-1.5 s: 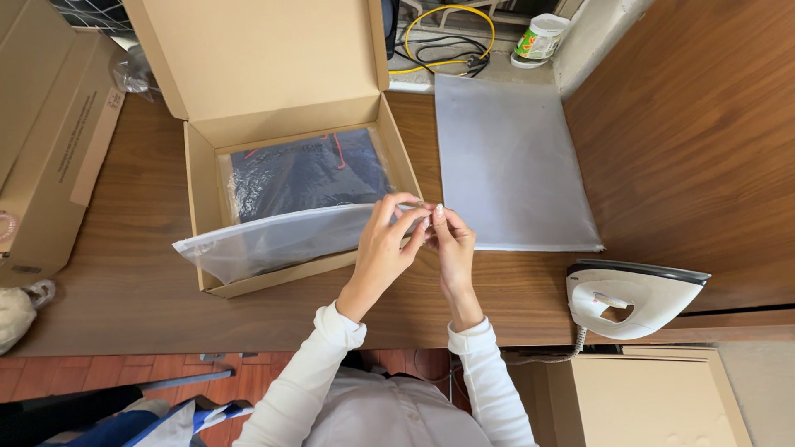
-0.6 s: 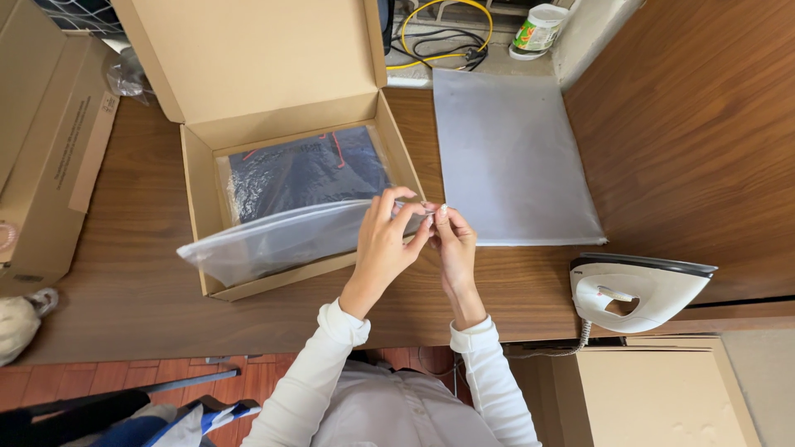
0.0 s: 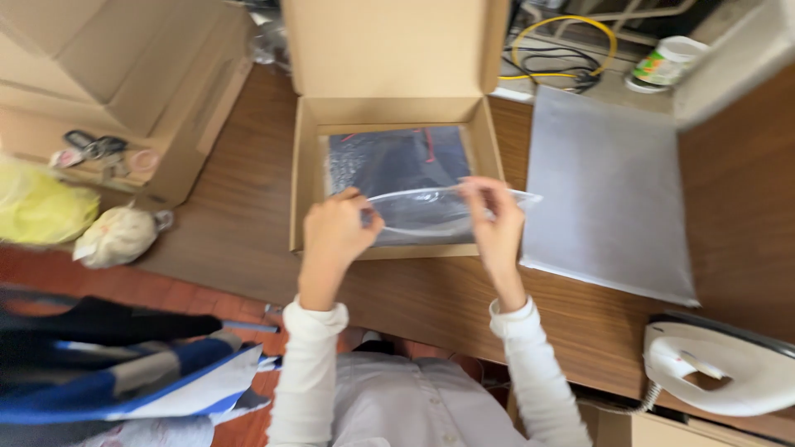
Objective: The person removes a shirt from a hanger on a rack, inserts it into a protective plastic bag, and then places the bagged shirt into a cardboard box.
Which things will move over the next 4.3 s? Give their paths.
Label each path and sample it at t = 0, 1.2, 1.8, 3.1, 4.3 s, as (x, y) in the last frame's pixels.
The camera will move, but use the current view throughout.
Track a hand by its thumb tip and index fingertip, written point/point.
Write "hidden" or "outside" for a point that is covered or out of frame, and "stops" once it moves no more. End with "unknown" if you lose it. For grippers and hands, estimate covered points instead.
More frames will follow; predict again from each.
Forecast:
clear plastic zip bag: (407, 199) (373, 192) (442, 190) (433, 258) hidden
navy T-shirt with red logo: (400, 178) (386, 175) (407, 182) (602, 199) outside
left hand: (375, 220)/(369, 219) (299, 183)/(299, 169) (357, 140)/(351, 134) (339, 123)/(324, 100) outside
right hand: (468, 188)/(467, 181) (388, 208)/(381, 192) (439, 170)/(419, 140) (704, 155)/(705, 135) outside

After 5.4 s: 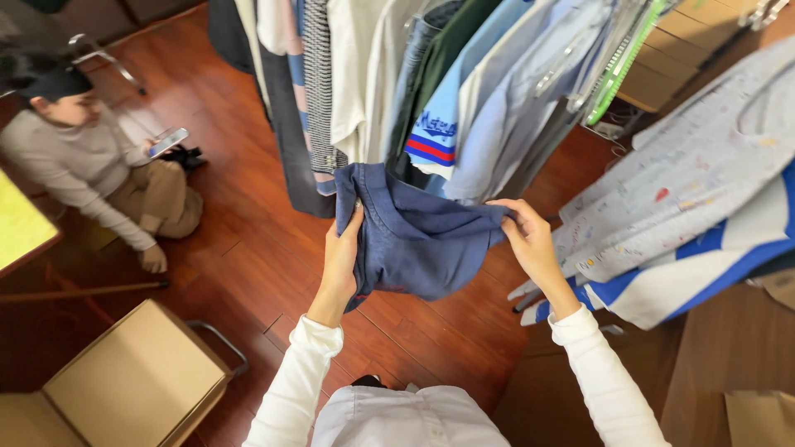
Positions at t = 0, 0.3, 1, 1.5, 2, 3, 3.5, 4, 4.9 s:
navy T-shirt with red logo: (420, 236) (392, 232) (388, 256) (410, 250) (485, 244) (498, 161) (463, 135) (484, 157) (526, 299)
silver metal hanger: hidden hidden hidden hidden hidden hidden (617, 6) (645, 2) (691, 139)
left hand: (365, 199)/(369, 206) (317, 201)/(316, 189) (309, 196)/(314, 194) (326, 187)/(325, 204) (415, 148)/(406, 163) (464, 39)/(454, 58) (463, 36)/(450, 49) (471, 61)/(459, 75) (519, 182)/(503, 178)
right hand: (500, 217)/(489, 203) (471, 198)/(469, 192) (465, 234)/(470, 224) (502, 199)/(507, 195) (584, 206)/(589, 206) (585, 61)/(603, 46) (581, 33)/(572, 40) (618, 36)/(604, 47) (699, 277)/(691, 290)

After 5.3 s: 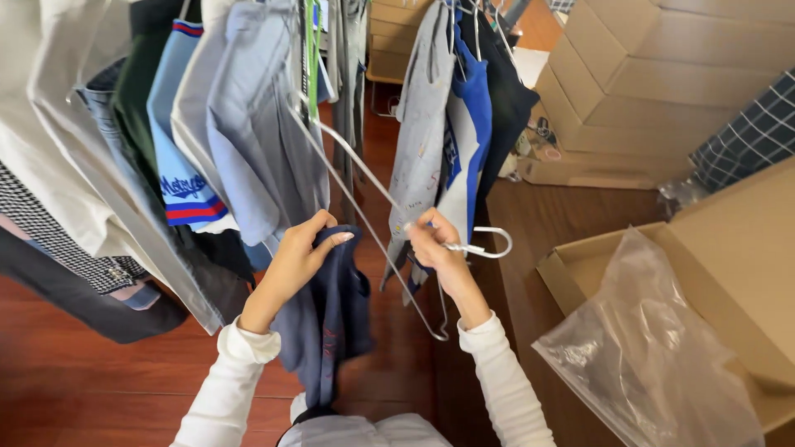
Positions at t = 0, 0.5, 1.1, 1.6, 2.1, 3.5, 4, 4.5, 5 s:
navy T-shirt with red logo: (329, 317) (329, 308) (330, 338) (318, 319) (317, 300) (334, 319) (318, 312) (389, 288) (417, 255)
silver metal hanger: (395, 223) (385, 219) (380, 196) (348, 264) (341, 248) (311, 269) (308, 267) (398, 229) (397, 140)
left hand: (346, 235)/(333, 238) (345, 249)/(341, 248) (334, 272)/(337, 273) (216, 258)/(223, 258) (159, 276)/(171, 278) (263, 284)/(249, 276) (238, 287)/(218, 284) (311, 225)/(299, 212) (331, 172)/(332, 169)
right hand: (409, 228)/(418, 235) (434, 213)/(430, 236) (419, 212)/(406, 246) (366, 251)/(376, 275) (368, 217)/(365, 223) (316, 261)/(312, 249) (395, 273)/(404, 271) (463, 259)/(471, 273) (423, 182)/(431, 187)

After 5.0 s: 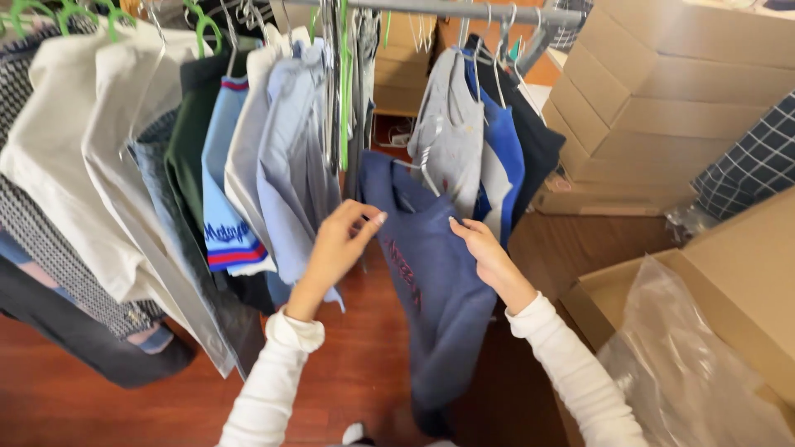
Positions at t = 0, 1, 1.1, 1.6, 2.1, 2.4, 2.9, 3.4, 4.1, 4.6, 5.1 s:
clear plastic zip bag: (677, 366) (677, 366) (677, 366) (677, 366) (677, 366) (677, 366) (691, 387) (696, 430) (675, 446) (625, 428) (625, 441)
navy T-shirt with red logo: (432, 286) (420, 183) (417, 236) stops
silver metal hanger: (425, 180) (423, 70) (432, 65) (432, 65) hidden hidden hidden hidden hidden hidden hidden
left hand: (382, 220)/(382, 217) (367, 126)/(375, 133) (369, 123)/(377, 131) (441, 183)/(449, 191) (546, 297)/(551, 310) (569, 319)/(572, 333) (615, 393)/(616, 392) (661, 375)/(655, 386) (572, 322)/(584, 327) (546, 324)/(539, 327) (548, 332)/(545, 333)
right hand: (455, 221)/(460, 225) (436, 125)/(445, 108) (434, 132)/(444, 110) (544, 300)/(544, 293) outside outside (654, 406)/(648, 405) outside outside outside outside

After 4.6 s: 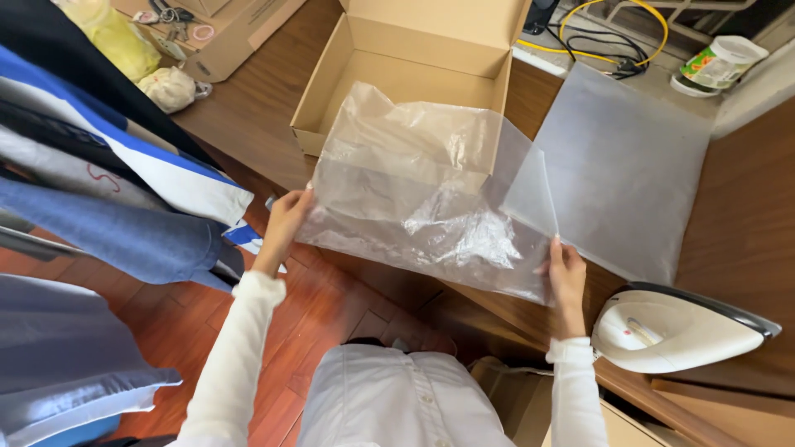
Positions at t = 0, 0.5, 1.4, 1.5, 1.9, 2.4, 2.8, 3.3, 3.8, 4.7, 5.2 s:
clear plastic zip bag: (429, 192) (434, 203) (439, 246) (445, 237) (477, 196) (558, 166) (702, 123) (613, 170) (599, 164) (593, 156) (594, 148)
left hand: (313, 186)/(316, 192) (320, 192)/(324, 192) (320, 170)/(325, 170) (324, 152)/(331, 156) (376, 72)/(379, 73) (521, 48)/(519, 56) (610, 20)/(595, 35) (548, 110)/(546, 111) (542, 125)/(538, 121) (532, 128)/(529, 116) (527, 130)/(523, 132)
right hand: (555, 240)/(549, 247) (553, 217)/(551, 220) (568, 212)/(567, 218) (579, 203)/(575, 210) (606, 230)/(624, 203) (730, 225)/(700, 239) outside (678, 253)/(687, 267) (619, 236)/(652, 250) (605, 244)/(642, 267) (580, 205)/(614, 204)

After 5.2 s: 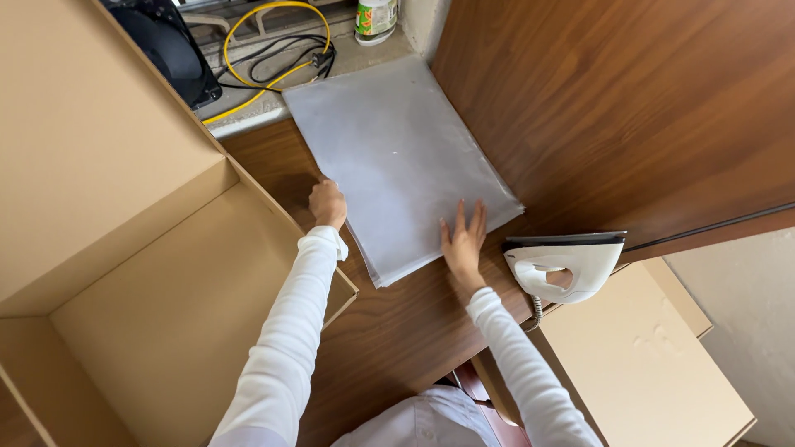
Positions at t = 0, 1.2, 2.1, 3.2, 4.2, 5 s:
left hand: (332, 192)/(330, 193) (340, 189)/(335, 197) (412, 216)/(393, 197) (447, 204)/(433, 185) (352, 149)/(331, 136) (333, 105)/(311, 92)
right hand: (442, 223)/(461, 201) (472, 201)/(489, 182) (472, 198)/(490, 184) (453, 176)/(467, 159) (400, 145)/(394, 124) (434, 119)/(435, 111)

